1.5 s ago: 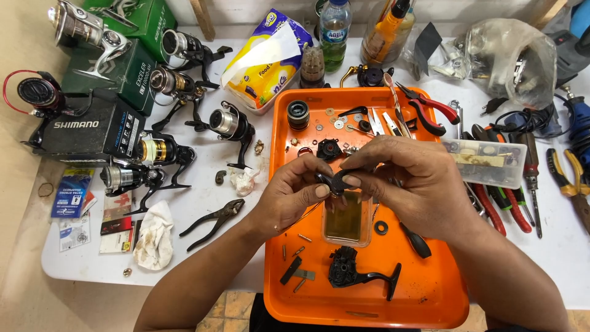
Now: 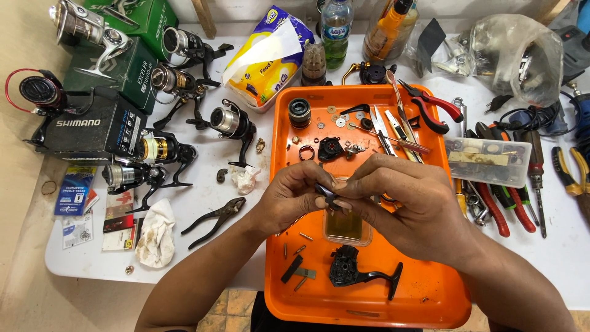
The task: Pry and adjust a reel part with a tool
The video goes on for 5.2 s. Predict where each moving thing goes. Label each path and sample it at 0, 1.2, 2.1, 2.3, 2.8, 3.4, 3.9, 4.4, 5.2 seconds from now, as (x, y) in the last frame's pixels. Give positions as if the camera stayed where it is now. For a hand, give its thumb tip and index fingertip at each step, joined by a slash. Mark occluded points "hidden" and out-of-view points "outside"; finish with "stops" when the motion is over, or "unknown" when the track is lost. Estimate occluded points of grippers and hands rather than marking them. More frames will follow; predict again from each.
gold bail wire with black arm: (323, 196) (321, 193) (317, 196) (318, 196) (321, 195) (305, 174) (289, 190) (290, 187) hidden
clear plastic compartment box: (489, 162) (489, 162) (489, 162) (489, 162) (489, 162) (489, 162) (475, 164) (528, 138) (319, 153)
small black abrasive disc: hidden (338, 183) (332, 204) (332, 201) (444, 149) outside hidden hidden hidden
left hand: (325, 200)/(333, 187) (320, 196)/(327, 183) (321, 201)/(328, 190) (320, 198)/(328, 187) (320, 197)/(327, 189) (310, 156)/(314, 149) (305, 161)/(308, 161) (306, 154)/(315, 179) (308, 173)/(288, 127)
right hand: (340, 202)/(345, 192) (346, 189)/(352, 174) (339, 208)/(340, 198) (340, 203)/(340, 193) (348, 199)/(351, 191) outside (463, 197)/(484, 139) (507, 179)/(566, 121) (322, 172)/(334, 142)

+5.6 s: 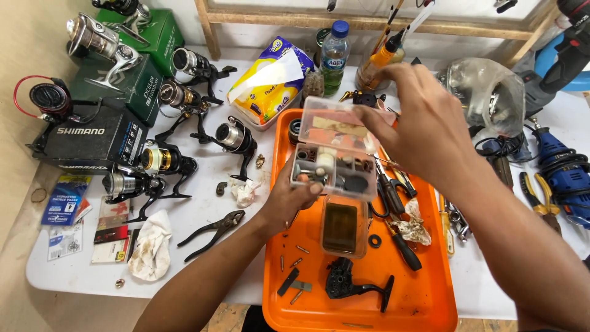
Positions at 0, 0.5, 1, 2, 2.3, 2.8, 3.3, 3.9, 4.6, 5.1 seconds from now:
clear plastic compartment box: (336, 164) (324, 154) (329, 158) (287, 147) (228, 38) (244, 43) (253, 46) stops
left hand: (321, 185)/(320, 160) (311, 174)/(310, 167) (314, 181)/(312, 158) (307, 166)/(280, 135) (279, 147)/(267, 126) (279, 152)/(276, 140) (242, 141)/(274, 134) (234, 141)/(274, 134) (233, 142)/(270, 129) (238, 141)/(274, 129)
right hand: (358, 111)/(379, 76) (337, 171)/(332, 163) (351, 175)/(379, 91) (298, 156)/(295, 143) (251, 50)/(247, 23) (255, 63)/(254, 54) (253, 60)/(250, 59) (260, 72)/(269, 76) (272, 75)/(281, 70) (258, 66)/(258, 57)

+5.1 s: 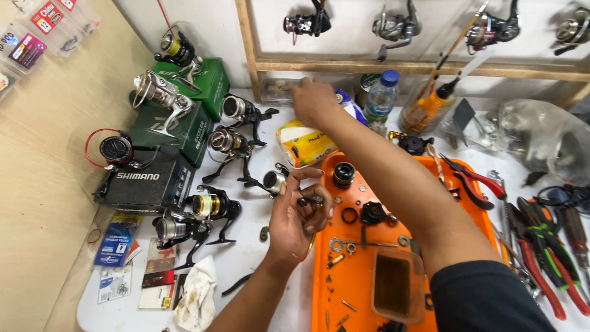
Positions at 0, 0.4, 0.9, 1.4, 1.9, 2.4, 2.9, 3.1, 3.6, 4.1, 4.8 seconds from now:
gold bail wire with black arm: (313, 203) (334, 224) (373, 249) (414, 274) (427, 260) (426, 258) (425, 256) (425, 256) (428, 266) (409, 261) (412, 253)
left hand: (283, 184)/(317, 170) (323, 213)/(344, 187) (374, 270)/(388, 216) (391, 268)/(403, 229) (403, 259)/(397, 232) (398, 251)/(394, 217) (394, 250)/(393, 222) (390, 247)/(392, 222) (404, 279)/(411, 251) (397, 271)/(393, 247) (390, 252)/(395, 241)
right hand: (295, 103)/(295, 95) (340, 163)/(338, 154) (439, 265)/(433, 246) (431, 265)/(438, 286) (461, 245)/(458, 269) (465, 243)/(456, 271) (468, 240)/(456, 270) (467, 234)/(454, 264) (456, 230)/(448, 258) (430, 279)/(430, 276) (449, 271)/(440, 273)

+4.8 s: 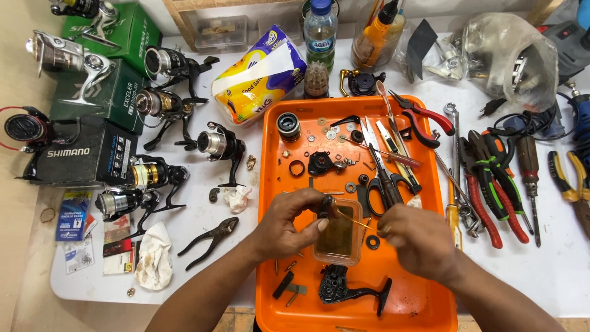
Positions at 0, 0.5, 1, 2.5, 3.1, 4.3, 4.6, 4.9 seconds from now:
gold bail wire with black arm: (352, 219) (364, 230) (356, 222) (353, 219) (357, 225) (363, 231) (352, 224) (354, 210)
left hand: (327, 222)/(334, 209) (332, 230)/(340, 213) (330, 220)/(334, 206) (326, 215)/(327, 200) (326, 221)/(330, 205) (329, 231)/(333, 220) (321, 221)/(325, 206) (325, 226)/(330, 216)
right hand: (389, 236)/(384, 237) (389, 185)/(385, 211) (361, 228)/(363, 195) (390, 243)/(370, 219) (367, 224)/(369, 188) (389, 193)/(381, 234) (366, 228)/(370, 190) (380, 208)/(363, 198)

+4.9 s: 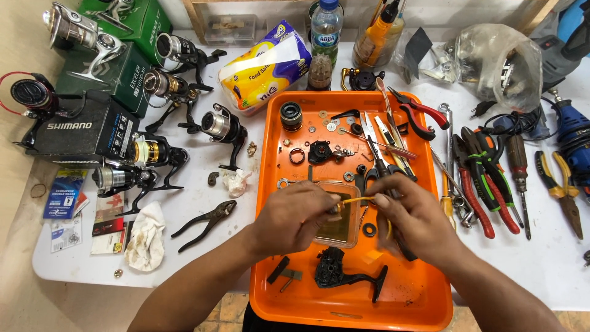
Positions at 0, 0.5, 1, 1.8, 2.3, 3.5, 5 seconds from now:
gold bail wire with black arm: (362, 199) (359, 193) (370, 227) (373, 224) (361, 220) (370, 223) (360, 204)
left hand: (336, 211)/(340, 203) (327, 197)/(327, 185) (344, 222)/(346, 213) (338, 226)/(339, 218) (332, 214)/(331, 208) (340, 219)/(341, 205) (333, 201)/(330, 193)
right hand: (386, 199)/(369, 191) (366, 229)/(365, 196) (398, 181)/(384, 226) (381, 221)/(384, 215) (373, 220)/(380, 220) (385, 209)/(378, 224) (370, 203)/(361, 195)

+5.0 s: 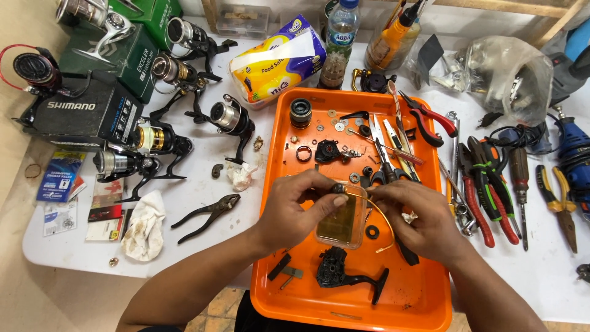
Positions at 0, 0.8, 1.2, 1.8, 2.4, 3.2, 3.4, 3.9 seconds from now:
gold bail wire with black arm: (369, 201) (364, 206) (370, 209) (379, 202) (375, 204) (370, 212) (384, 225) (372, 213)
left hand: (343, 196)/(339, 188) (343, 209)/(345, 200) (343, 202)/(341, 208) (344, 203)/(351, 198) (346, 194)/(343, 196) (344, 198)/(344, 210) (350, 205)/(353, 214) (350, 210)/(345, 215)
right hand: (378, 200)/(369, 192) (369, 223)/(371, 211) (398, 198)/(389, 202) (409, 203)/(393, 158) (393, 212)/(387, 204) (391, 207)/(380, 194) (410, 200)/(386, 201) (388, 211)/(387, 196)

